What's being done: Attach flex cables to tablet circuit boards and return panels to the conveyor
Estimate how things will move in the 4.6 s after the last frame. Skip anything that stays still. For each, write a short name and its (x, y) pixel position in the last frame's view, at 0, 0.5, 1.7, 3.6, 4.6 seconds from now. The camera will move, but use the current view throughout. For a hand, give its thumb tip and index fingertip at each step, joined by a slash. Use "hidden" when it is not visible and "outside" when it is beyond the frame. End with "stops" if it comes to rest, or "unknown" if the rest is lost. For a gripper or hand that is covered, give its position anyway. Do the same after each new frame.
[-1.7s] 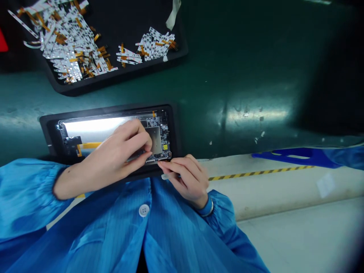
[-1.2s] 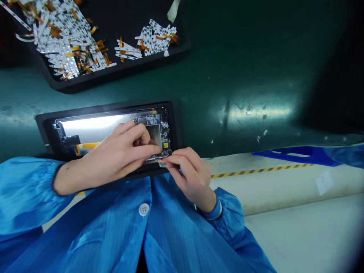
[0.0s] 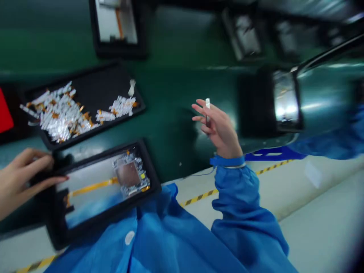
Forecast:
open tablet panel in black tray: (131, 132) (158, 84) (222, 33) stops
open tablet panel in black tray: (245, 34) (260, 16) (93, 151) (102, 181) (102, 181)
right hand: (200, 108)/(198, 103) (262, 28)/(253, 37) (153, 120)/(151, 122) (132, 146)/(127, 149) (136, 147)/(127, 150)

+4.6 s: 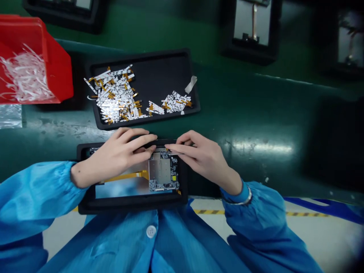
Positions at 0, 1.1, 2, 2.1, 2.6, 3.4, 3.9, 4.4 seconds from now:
metal tweezers: hidden (193, 130) (196, 130) (197, 130) (197, 129) (196, 130) (199, 131) (203, 208)
left hand: (146, 153)/(154, 153) (154, 153)/(166, 147) (156, 164)/(165, 154) (157, 163)/(166, 153) (155, 164)/(166, 155) (153, 163)/(169, 154) (152, 161)/(167, 156) (153, 167)/(169, 164)
right hand: (177, 149)/(165, 148) (176, 140)/(191, 132) (174, 142)/(191, 132) (174, 143)/(191, 133) (175, 139)/(189, 132) (171, 142)/(190, 133) (174, 140)/(191, 133) (188, 203)/(189, 201)

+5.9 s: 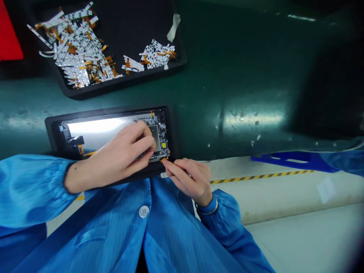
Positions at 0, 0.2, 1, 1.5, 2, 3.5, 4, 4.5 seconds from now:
metal tweezers: (173, 174) (172, 173) (166, 168) (167, 168) (171, 167) (184, 155) (192, 160) hidden
left hand: (153, 153)/(151, 155) (153, 152)/(152, 154) (147, 154)/(157, 155) (144, 157)/(158, 157) (148, 159)/(160, 158) (149, 161)/(158, 160) unknown
right hand: (169, 165)/(163, 162) (168, 165)/(164, 162) (164, 163)/(162, 161) (165, 163)/(163, 160) (167, 161)/(164, 162) (167, 163)/(182, 147) (173, 159)/(177, 156) (175, 168)/(166, 163)

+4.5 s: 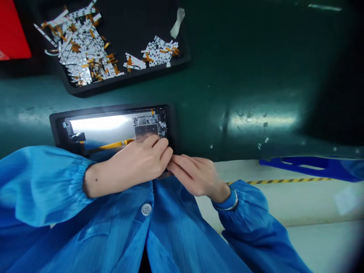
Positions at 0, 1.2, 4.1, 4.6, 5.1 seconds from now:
open tablet panel in black tray: (114, 145) (114, 145) outside outside outside
metal tweezers: hidden (165, 170) hidden hidden (247, 41)
left hand: (168, 157)/(159, 158) (144, 151)/(156, 148) outside unknown
right hand: (173, 167)/(164, 162) (167, 161)/(160, 160) outside unknown

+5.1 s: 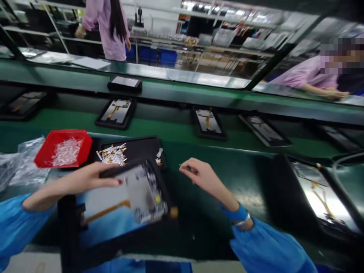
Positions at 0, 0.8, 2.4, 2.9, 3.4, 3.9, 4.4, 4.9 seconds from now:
open tablet panel in black tray: (231, 150) (112, 227) stops
metal tweezers: (191, 170) (143, 160) hidden (153, 209) (163, 190) (162, 187) stops
white and orange flex cable: hidden (136, 168) (146, 205) (143, 206) (145, 204) stops
right hand: (178, 171)/(178, 173) (136, 166)/(139, 166) (149, 202)/(144, 203) (149, 205)/(147, 204) (160, 183)/(162, 191) (150, 192)/(159, 186) stops

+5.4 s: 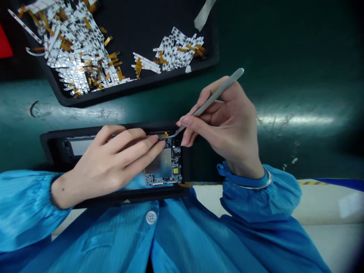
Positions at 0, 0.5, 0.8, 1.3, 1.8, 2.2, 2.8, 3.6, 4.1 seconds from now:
open tablet panel in black tray: (118, 165) (118, 165) (118, 165) (118, 165) (118, 165) (117, 169) (114, 171) (111, 178) (111, 178)
metal tweezers: (209, 102) (210, 102) (210, 103) (209, 103) (210, 104) (272, 164) (202, 209) (186, 208) (181, 204)
left hand: (147, 154)/(164, 146) (148, 153)/(163, 142) (148, 154)/(164, 144) (148, 152)/(165, 142) (147, 150)/(164, 142) (144, 154)/(170, 151) (175, 188)/(172, 174) (151, 178)/(147, 179) (153, 179)/(149, 180)
right hand: (176, 121)/(201, 107) (178, 124)/(205, 107) (177, 125)/(202, 106) (172, 125)/(198, 108) (171, 126)/(197, 110) (261, 156)/(241, 176) (183, 193)/(182, 197) (180, 197)/(168, 199) (177, 195)/(171, 195)

